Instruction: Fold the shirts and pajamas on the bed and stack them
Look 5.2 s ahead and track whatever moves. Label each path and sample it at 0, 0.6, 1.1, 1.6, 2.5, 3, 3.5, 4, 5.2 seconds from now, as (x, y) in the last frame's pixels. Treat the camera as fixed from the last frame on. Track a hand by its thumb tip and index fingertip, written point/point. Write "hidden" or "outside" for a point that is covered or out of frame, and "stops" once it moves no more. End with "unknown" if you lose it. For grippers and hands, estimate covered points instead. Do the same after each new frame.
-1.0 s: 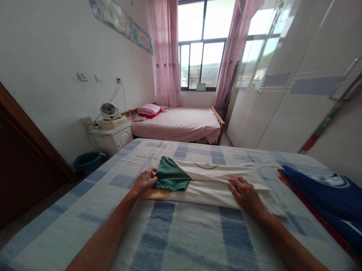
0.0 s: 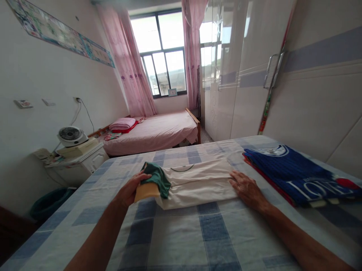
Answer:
white shirt with green print and sleeve: (189, 184) (217, 183) (214, 183) (210, 179) (198, 200) (192, 202) (193, 197) (198, 206) (198, 197)
left hand: (154, 177)/(153, 172) (202, 168)/(201, 162) (192, 170)/(188, 165) (186, 167)/(185, 159) (196, 220)/(199, 203) (196, 219)/(198, 202) (196, 218)/(197, 200) (197, 219)/(199, 200) (197, 231)/(199, 204)
right hand: (231, 180)/(229, 175) (244, 169)/(238, 167) (233, 175)/(235, 170) (231, 163)/(223, 155) (175, 171)/(180, 176) (170, 168)/(176, 169) (173, 166)/(172, 164) (174, 189)/(170, 182) (202, 175)/(201, 164)

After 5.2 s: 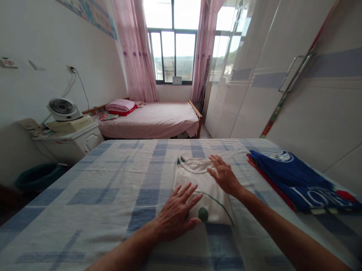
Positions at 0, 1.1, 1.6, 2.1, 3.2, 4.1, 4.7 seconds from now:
white shirt with green print and sleeve: (204, 192) (202, 180) (270, 121) (300, 180) stops
left hand: (201, 225)/(204, 198) (183, 202)/(193, 196) (173, 194)/(180, 188) (174, 194)/(180, 187) (176, 192)/(181, 186) (179, 193)/(180, 182) (175, 167)/(174, 163)
right hand: (208, 170)/(207, 159) (207, 183)/(207, 183) (275, 115)/(281, 112) outside (242, 190)/(240, 179) (243, 190)/(240, 180) (236, 166)/(234, 159)

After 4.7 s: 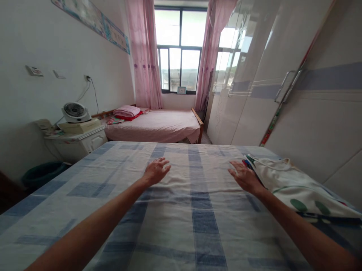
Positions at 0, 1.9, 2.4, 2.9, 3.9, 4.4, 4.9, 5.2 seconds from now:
white shirt with green print and sleeve: (300, 188) (300, 188) (240, 195) (159, 203) (157, 221) (160, 211) (163, 202) (166, 162)
blue LOVE 23 basketball jersey: hidden hidden hidden (160, 196) (160, 204) (166, 199) (172, 195) (179, 164)
dark gray shirt with white letter: hidden hidden hidden (179, 190) (163, 182) (170, 182) (178, 182) (193, 169)
red and blue patterned pajamas: hidden hidden hidden (184, 181) (178, 182) (181, 173) (184, 164) (187, 146)
orange shirt: (262, 189) (262, 189) (234, 189) (208, 189) (207, 178) (221, 173) (214, 178) (214, 178)
left hand: (169, 167)/(169, 164) (154, 173)/(155, 168) (154, 166)/(158, 157) (169, 177)/(173, 174) (154, 199)/(157, 200) unknown

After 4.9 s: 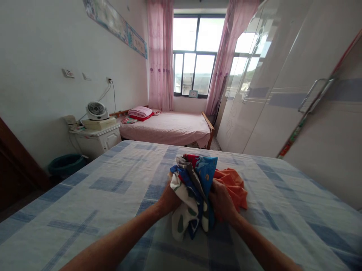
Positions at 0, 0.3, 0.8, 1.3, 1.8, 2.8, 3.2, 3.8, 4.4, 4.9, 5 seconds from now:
white shirt with green print and sleeve: (182, 207) (188, 167) (161, 184) (159, 169) (139, 176) (131, 168) (120, 199) (114, 205) stops
blue LOVE 23 basketball jersey: (193, 202) (204, 172) (190, 192) (162, 199) (162, 199) (162, 199) (162, 199) (162, 199) (162, 199) (179, 190) (191, 186)
dark gray shirt with white letter: (197, 188) (215, 177) (205, 192) (184, 199) (184, 199) (184, 199) (179, 197) (210, 190) (138, 144) (108, 178) (108, 178)
red and blue patterned pajamas: (206, 172) (212, 154) (214, 174) (219, 156) (227, 175) (140, 131) (100, 164) (78, 170) stops
orange shirt: (232, 188) (232, 188) (232, 188) (241, 193) (252, 199) (139, 99) (139, 161) (123, 148) stops
right hand: (206, 183)/(202, 185) (214, 168)/(208, 167) (203, 182)/(200, 185) (234, 144)/(230, 142) (250, 145)/(247, 143) (183, 212)/(182, 202) (198, 190)/(194, 191) (230, 172)/(228, 171) (204, 185)/(202, 185) (212, 176)/(209, 177) (224, 169)/(221, 169)

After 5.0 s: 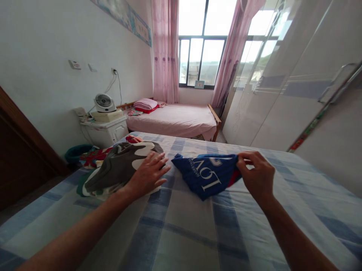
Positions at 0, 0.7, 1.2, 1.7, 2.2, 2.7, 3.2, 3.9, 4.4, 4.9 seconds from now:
blue LOVE 23 basketball jersey: (206, 173) (223, 179) (225, 182) (226, 184) (244, 180) (232, 183) (207, 221) (226, 176) (222, 178) (238, 197)
left hand: (161, 172)/(167, 164) (193, 183)/(194, 183) (198, 175)/(200, 177) (208, 173)/(206, 178) (180, 118)/(180, 125) (179, 141)/(179, 146) (167, 174)/(165, 162) (184, 133)/(183, 132) (176, 184)/(182, 182) (181, 166)/(179, 170)
right hand: (234, 160)/(230, 161) (257, 166)/(252, 165) (264, 180)/(259, 179) (261, 185)/(258, 184) (309, 168)/(302, 163) (290, 169)/(282, 170) (257, 200)/(255, 190) (282, 156)/(283, 152) (282, 209)/(275, 206) (304, 182)/(299, 184)

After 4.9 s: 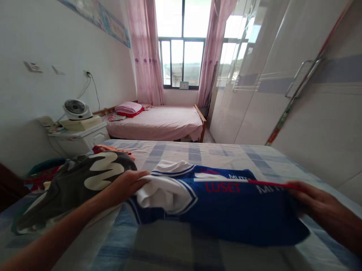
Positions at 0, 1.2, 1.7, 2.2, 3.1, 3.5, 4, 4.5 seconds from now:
blue LOVE 23 basketball jersey: (215, 203) (213, 195) (211, 206) (208, 194) (202, 188) stops
left hand: (150, 176)/(150, 181) (155, 207)/(157, 208) (167, 157)/(162, 161) (168, 147)/(168, 149) (182, 174)/(181, 163) (169, 164)/(167, 159) (159, 160)/(155, 155) (158, 155)/(156, 155)

